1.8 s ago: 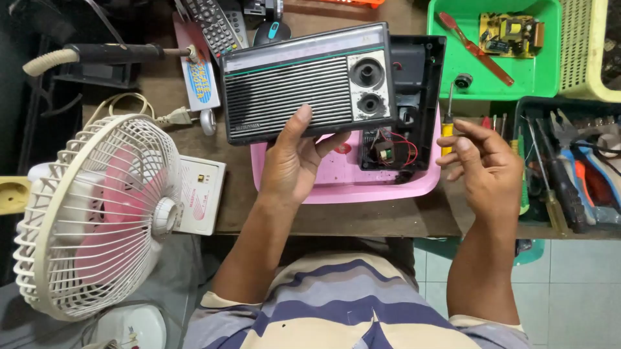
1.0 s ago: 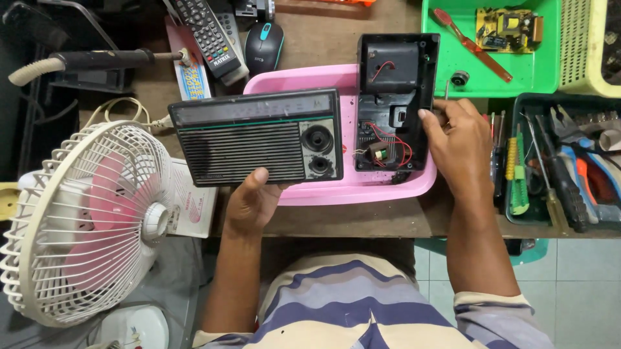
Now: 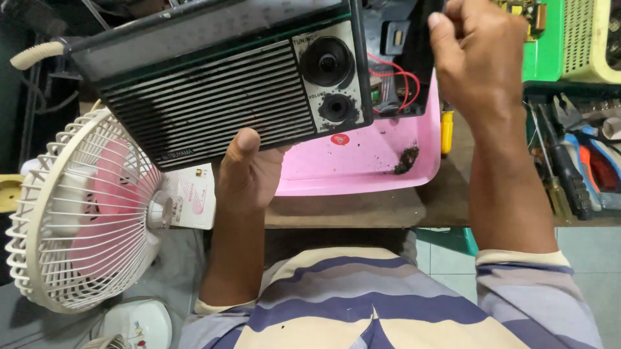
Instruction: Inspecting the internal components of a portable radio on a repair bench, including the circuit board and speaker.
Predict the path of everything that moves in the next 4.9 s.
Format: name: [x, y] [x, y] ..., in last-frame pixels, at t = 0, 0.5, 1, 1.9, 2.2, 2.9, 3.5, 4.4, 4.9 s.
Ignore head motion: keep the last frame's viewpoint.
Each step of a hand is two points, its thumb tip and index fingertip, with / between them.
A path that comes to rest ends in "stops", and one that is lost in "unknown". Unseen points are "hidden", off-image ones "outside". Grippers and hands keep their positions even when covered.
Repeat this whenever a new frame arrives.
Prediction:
black radio front half with speaker grille: [233, 78] [244, 105] [251, 92] [285, 105] [287, 108] [297, 115] [301, 119] [308, 125] [316, 130]
black radio back cover with red wires: [393, 39] [322, 23] [296, 18] stops
small silver volume knob: hidden hidden [394, 113] [392, 127] [377, 124] [366, 119] [368, 121] stops
left hand: [249, 130]/[302, 115] [268, 142]/[297, 123] [282, 130]/[305, 120] [313, 141]/[319, 116] [314, 137]/[319, 111] [318, 138]/[318, 123] [323, 140]/[325, 125] [334, 143]/[334, 131] [341, 149]/[340, 138]
right hand: [435, 16]/[442, 33] [354, 81]/[358, 81] [366, 70]/[363, 76] [392, 139]/[397, 109] [376, 133]/[382, 116] [367, 128]/[370, 117] [368, 127]/[370, 116] [370, 128]/[371, 119] [371, 128]/[375, 119]

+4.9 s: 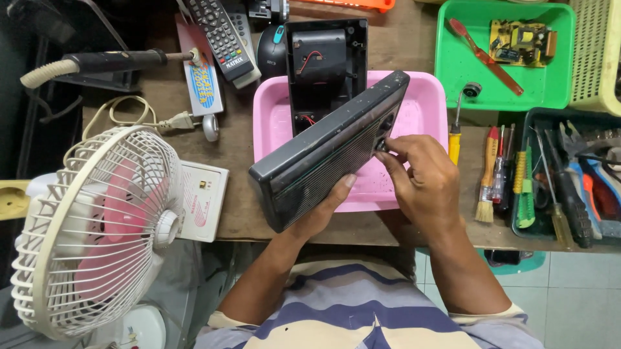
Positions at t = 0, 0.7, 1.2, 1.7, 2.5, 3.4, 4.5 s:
black radio front half with speaker grille: [328, 151] [337, 156] [343, 158] [340, 157] [328, 151] [324, 148] [321, 147]
small silver volume knob: [382, 145] [386, 144] [390, 144] [387, 147] [386, 152] [385, 156] [386, 160]
left hand: [353, 173]/[351, 160] [357, 179]/[348, 148] [362, 179]/[338, 135] [360, 178]/[349, 146] [353, 174]/[348, 154] [337, 173]/[338, 148] [335, 173]/[334, 147]
right hand: [382, 150]/[387, 142] [385, 150]/[396, 142] [395, 145]/[391, 157] [387, 151]/[391, 151] [395, 149]/[398, 164] [391, 149]/[410, 139] [387, 138]/[396, 133]

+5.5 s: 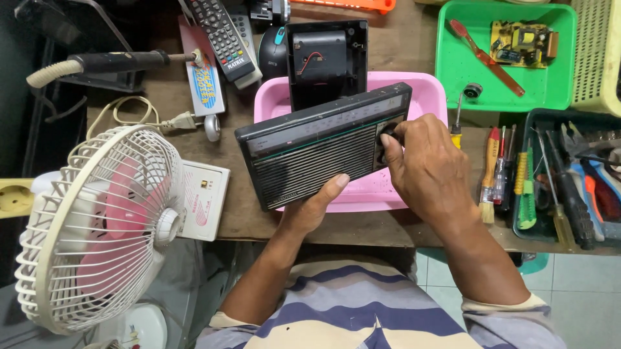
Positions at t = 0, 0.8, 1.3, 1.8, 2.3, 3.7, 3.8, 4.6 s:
black radio front half with speaker grille: [322, 146] [326, 149] [332, 146] [328, 119] [267, 106] [322, 140] stops
small silver volume knob: [383, 159] [382, 160] [385, 157] [387, 137] [349, 124] [380, 152] stops
left hand: [341, 173]/[342, 152] [344, 175]/[346, 156] [347, 170]/[349, 153] [351, 151]/[349, 137] [299, 140]/[290, 110] [337, 165]/[337, 153] stops
right hand: [386, 137]/[402, 134] [389, 142]/[401, 139] [392, 138]/[409, 132] [400, 109]/[420, 121] [435, 89]/[450, 99] [386, 130]/[394, 125] stops

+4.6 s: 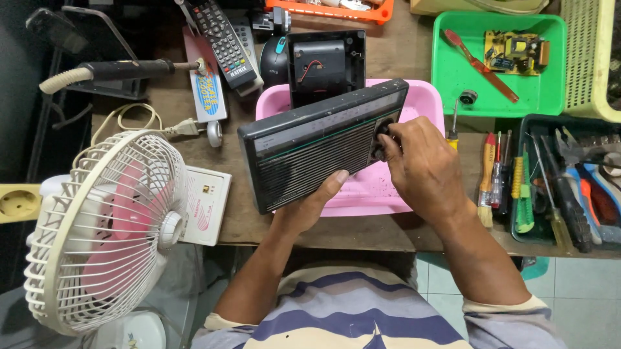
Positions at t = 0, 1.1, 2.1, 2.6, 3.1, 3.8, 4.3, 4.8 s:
black radio front half with speaker grille: [321, 145] [328, 150] [317, 139] [322, 150] [331, 160] [349, 169] [338, 165] [336, 165]
large silver and black tuning knob: [468, 98] [468, 98] [475, 88] [391, 136] stops
left hand: [338, 167]/[340, 152] [341, 172]/[342, 159] [338, 166]/[324, 138] [342, 173]/[340, 151] [358, 185]/[344, 154] [370, 193]/[344, 158] [369, 192]/[345, 160] [369, 192]/[347, 164]
right hand: [382, 133]/[390, 128] [384, 136]/[392, 137] [478, 83]/[481, 80] [389, 147]/[395, 133] [392, 144]/[398, 120] [390, 144]/[398, 124] [395, 143]/[404, 126] [389, 143]/[400, 131]

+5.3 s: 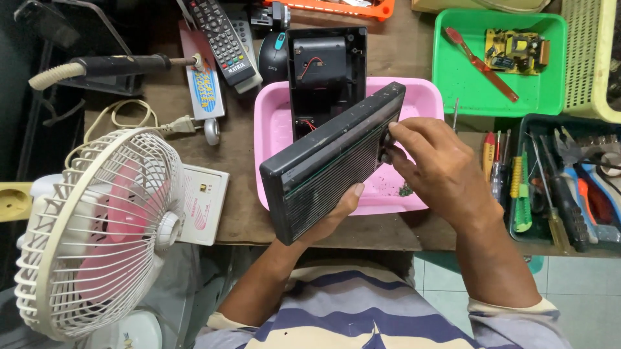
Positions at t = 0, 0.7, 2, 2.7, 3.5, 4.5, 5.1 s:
black radio front half with speaker grille: [330, 162] [333, 164] [324, 158] [328, 156] [331, 156] [331, 150] [333, 148]
small silver volume knob: [385, 158] [388, 161] [379, 154] [373, 154] [376, 152] [383, 151] [389, 150]
left hand: [366, 190]/[347, 165] [367, 189]/[353, 170] [361, 190]/[353, 184] [356, 182]/[353, 183] [357, 171]/[349, 183] [358, 156]/[352, 165] [352, 162]/[339, 171]
right hand: [393, 144]/[388, 129] [391, 139]/[403, 143] [385, 143]/[390, 122] [377, 141]/[382, 124] [377, 141]/[382, 122] [379, 139]/[393, 130] [380, 141]/[395, 138]

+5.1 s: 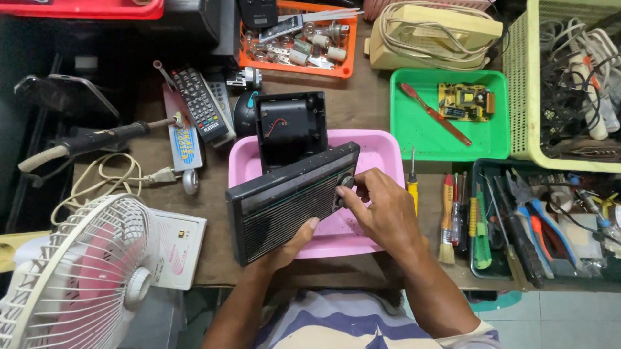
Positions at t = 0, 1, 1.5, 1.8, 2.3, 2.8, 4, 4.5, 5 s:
black radio front half with speaker grille: [292, 202] [288, 202] [293, 206] [291, 205] [289, 202] [293, 203] [272, 192] [265, 187] [291, 187]
small silver volume knob: [342, 203] [332, 204] [335, 206] [332, 205] [332, 206] [339, 202] [329, 192] [326, 200] [337, 230]
large silver and black tuning knob: [346, 183] [342, 184] [346, 188] [344, 187] [342, 188] [351, 184] [374, 176] [382, 176] hidden
left hand: [308, 215]/[298, 221] [317, 205]/[303, 210] [317, 204]/[305, 208] [313, 203]/[303, 206] [311, 201]/[302, 202] [317, 199]/[310, 199] [309, 188]/[300, 183] [295, 198]/[281, 180] [298, 224]/[300, 196]
right hand: [340, 190]/[355, 186] [338, 190]/[347, 175] [341, 193]/[353, 178] [340, 194]/[349, 178] [342, 196]/[344, 179] [345, 192]/[355, 179] [368, 181]/[380, 167] [377, 185]/[387, 168] [374, 194]/[364, 173]

